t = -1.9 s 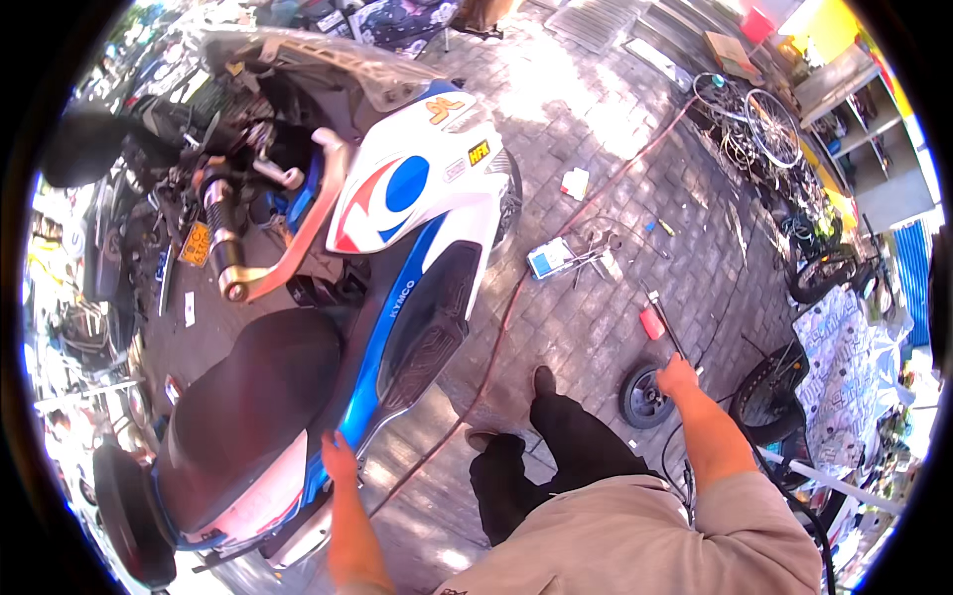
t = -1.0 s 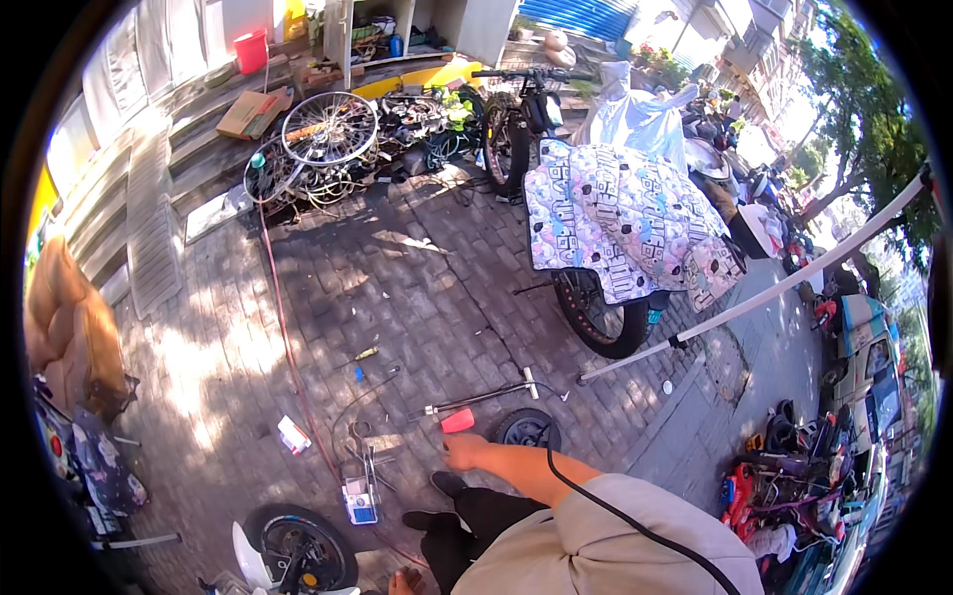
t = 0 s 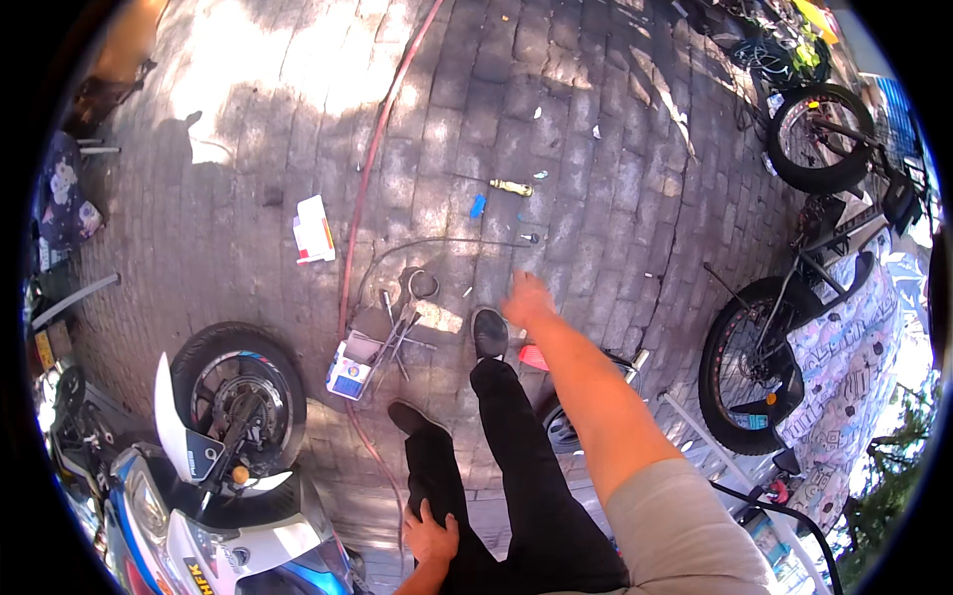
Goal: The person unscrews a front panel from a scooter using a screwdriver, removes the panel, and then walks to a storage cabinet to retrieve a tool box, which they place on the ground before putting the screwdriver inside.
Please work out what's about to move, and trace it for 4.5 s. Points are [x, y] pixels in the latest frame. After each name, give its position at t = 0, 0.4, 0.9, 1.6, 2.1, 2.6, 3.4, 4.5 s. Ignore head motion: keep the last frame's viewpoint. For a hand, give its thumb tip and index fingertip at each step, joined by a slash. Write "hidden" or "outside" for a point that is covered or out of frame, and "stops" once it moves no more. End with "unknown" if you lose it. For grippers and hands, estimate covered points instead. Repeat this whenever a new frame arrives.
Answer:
yellow-handled screwdriver: [503, 186] [501, 183] [470, 427] outside outside outside outside outside
left hand: [447, 516]/[422, 502] [460, 519]/[440, 501] [451, 498]/[438, 491] outside outside outside outside outside
right hand: [503, 300]/[519, 276] [505, 208]/[514, 180] [461, 434]/[467, 414] outside outside outside outside unknown

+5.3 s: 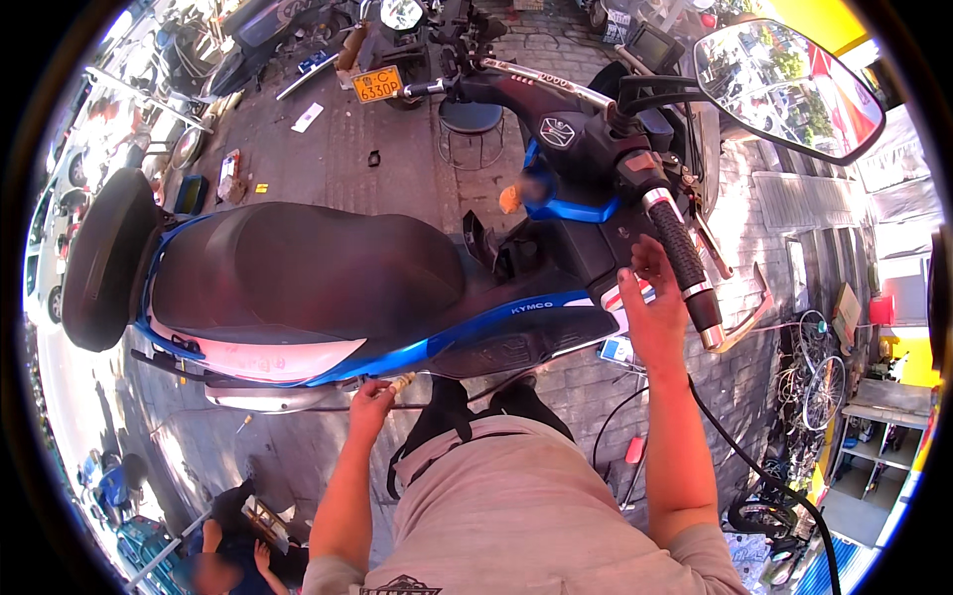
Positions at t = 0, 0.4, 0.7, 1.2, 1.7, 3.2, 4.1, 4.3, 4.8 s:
yellow-handled screwdriver: [401, 384] [486, 308] [505, 301] [507, 300] [517, 314] [492, 283] [441, 427] [449, 437] [544, 463]
left hand: [393, 390]/[391, 388] [462, 318]/[466, 317] [486, 307]/[490, 307] [492, 306]/[495, 310] [499, 318]/[500, 328] [474, 303]/[474, 294] [434, 430]/[427, 433] [441, 444]/[436, 447] [535, 489]/[526, 474]
right hand: [626, 273]/[641, 242] [609, 271]/[608, 252] [616, 269]/[616, 257] [620, 271]/[619, 256] [620, 271]/[620, 257] [622, 276]/[624, 264] [617, 276]/[617, 265] [614, 274]/[616, 258] [537, 467]/[533, 457]

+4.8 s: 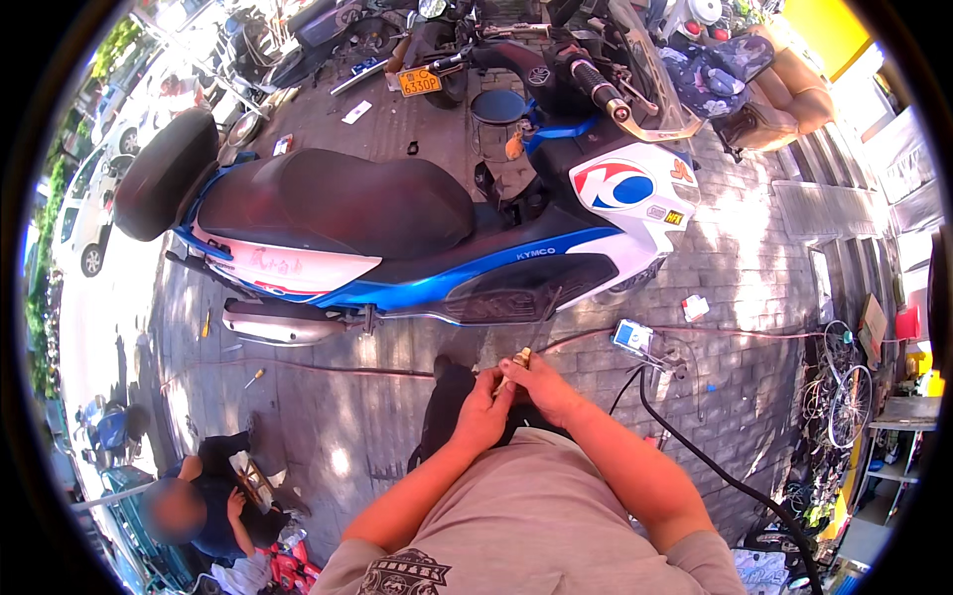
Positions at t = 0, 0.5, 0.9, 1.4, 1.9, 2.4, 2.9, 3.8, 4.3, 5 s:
yellow-handled screwdriver: [523, 358] [520, 456] [478, 447] [507, 440] [563, 439] [570, 423] [588, 425] [604, 394] [600, 366] [642, 296]
left hand: [509, 385]/[504, 374] [400, 445]/[400, 441] [343, 490]/[346, 493] [356, 434]/[359, 435] [389, 451]/[391, 452] [411, 485]/[409, 486] [417, 468]/[418, 470] [459, 357]/[453, 367] [576, 184]/[568, 176] [622, 153]/[616, 138]
right hand: [512, 356]/[513, 357] [519, 466]/[527, 454] [476, 461]/[483, 448] [504, 451]/[511, 440] [561, 452]/[564, 440] [575, 436]/[571, 425] [594, 439]/[590, 428] [602, 404]/[605, 401] [592, 368]/[596, 371] [631, 295]/[634, 299]

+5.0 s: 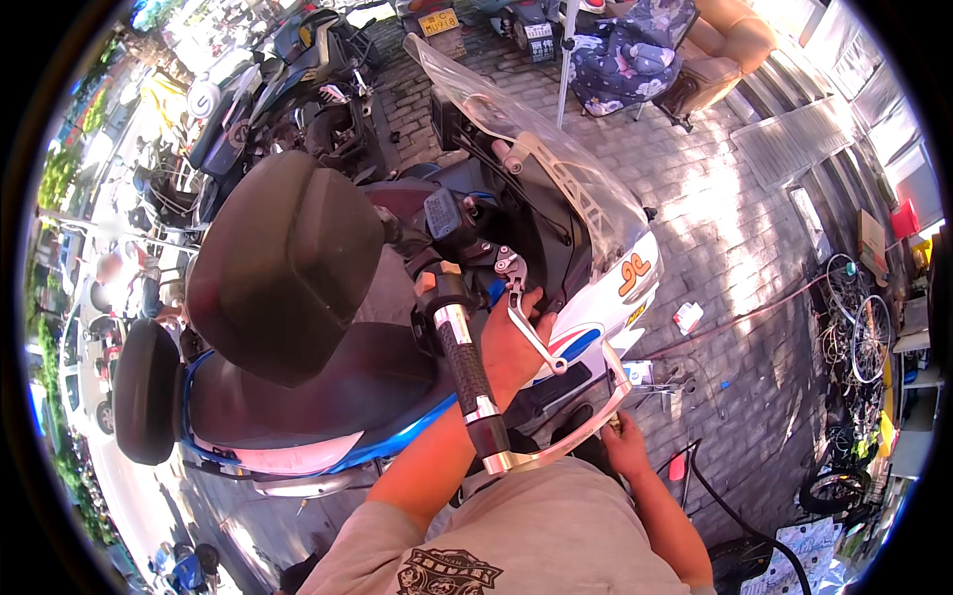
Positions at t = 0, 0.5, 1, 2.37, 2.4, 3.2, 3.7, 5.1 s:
yellow-handled screwdriver: [614, 421] [595, 415] [592, 420] [525, 397] [523, 401] [574, 399] [601, 398] [719, 429]
left hand: [549, 320]/[539, 299] [551, 319]/[539, 312] [550, 321]/[535, 315] [511, 389]/[499, 356] [511, 388]/[500, 356] [503, 389]/[497, 363] [498, 384]/[492, 358] [549, 314]/[529, 285]
right hand: [601, 428]/[606, 424] [586, 423]/[587, 418] [584, 429]/[582, 420] [517, 413]/[522, 353] [518, 414]/[523, 353] [512, 418]/[518, 357] [588, 409]/[597, 383] [716, 436]/[717, 430]

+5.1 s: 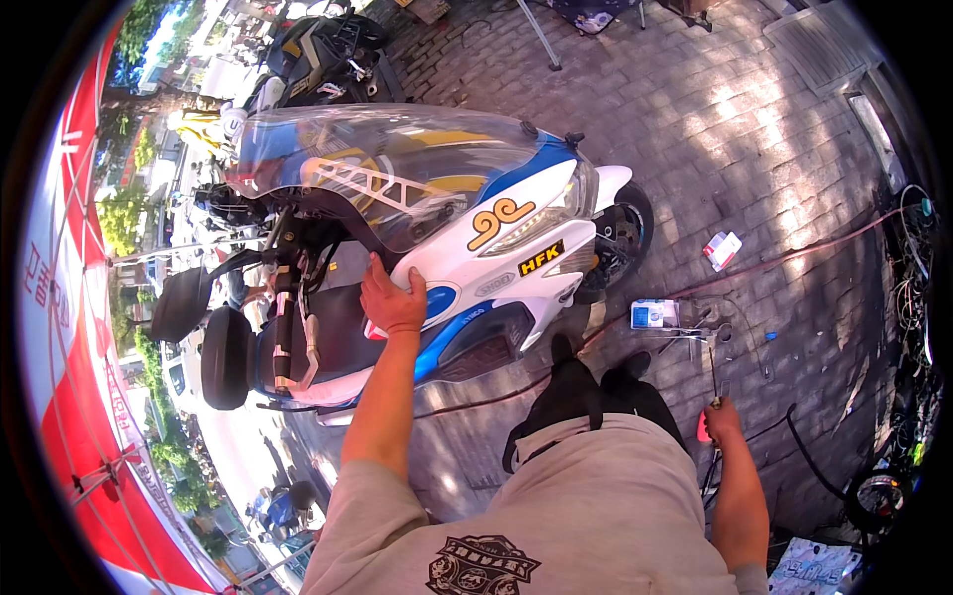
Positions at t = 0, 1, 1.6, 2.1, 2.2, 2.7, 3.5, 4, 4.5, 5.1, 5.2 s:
yellow-handled screwdriver: [716, 402] [710, 392] [702, 389] [687, 391] [683, 388] [674, 395] [711, 409] [718, 396] [723, 425] [770, 298] [775, 259]
left hand: [414, 270]/[375, 252] [420, 265]/[382, 247] [421, 264]/[385, 247] [419, 264]/[392, 249] [418, 264]/[393, 250] [410, 266]/[393, 247] [408, 264]/[389, 254] [406, 270]/[389, 263] [405, 262]/[387, 265] [392, 275]/[377, 279] [392, 278]/[376, 284]
right hand: [708, 410]/[715, 402] [701, 402]/[710, 391] [696, 400]/[704, 388] [678, 399]/[689, 390] [674, 397]/[685, 387] [667, 403]/[679, 395] [702, 418]/[710, 406] [711, 408]/[720, 395] [714, 434]/[720, 425] [763, 305]/[765, 307] [767, 266]/[769, 266]

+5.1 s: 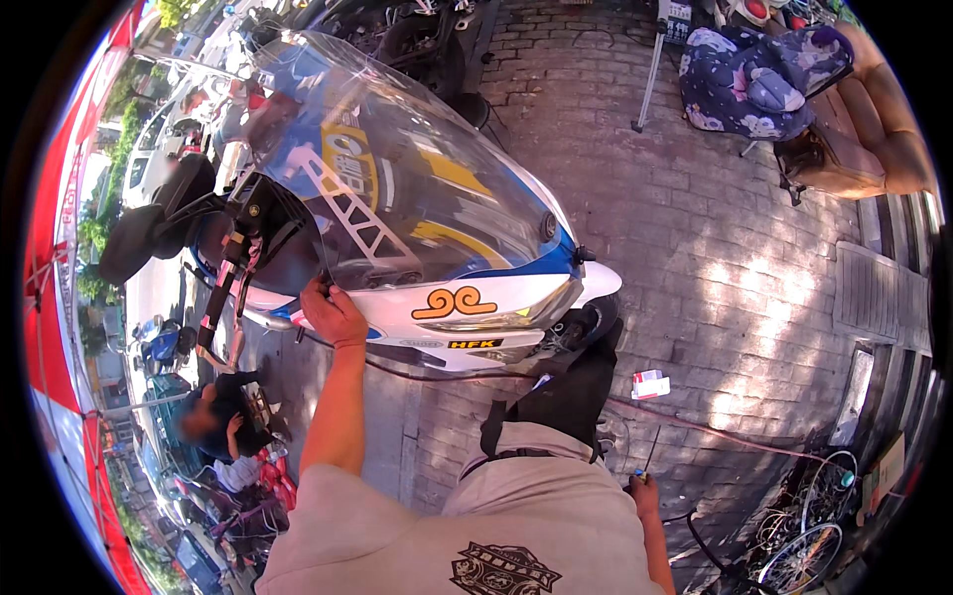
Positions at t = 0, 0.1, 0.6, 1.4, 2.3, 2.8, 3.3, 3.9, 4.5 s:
yellow-handled screwdriver: [643, 475] [669, 453] [771, 268] [752, 139] [536, 32] [451, 51] [435, 86] [460, 55] [451, 75]
left hand: [333, 290]/[319, 283] [331, 293]/[316, 286] [371, 322]/[351, 321] [701, 299]/[696, 308] [529, 169]/[537, 169] [497, 153]/[504, 159] [496, 148]/[488, 151] [490, 139]/[484, 142] [487, 141]/[495, 148]
right hand: [633, 476]/[634, 477] [658, 454]/[661, 453] [763, 269]/[762, 271] [740, 133]/[739, 135] [535, 35]/[536, 39] [457, 52]/[456, 56] [436, 80]/[439, 85] [460, 55]/[463, 57] [454, 74]/[457, 76]

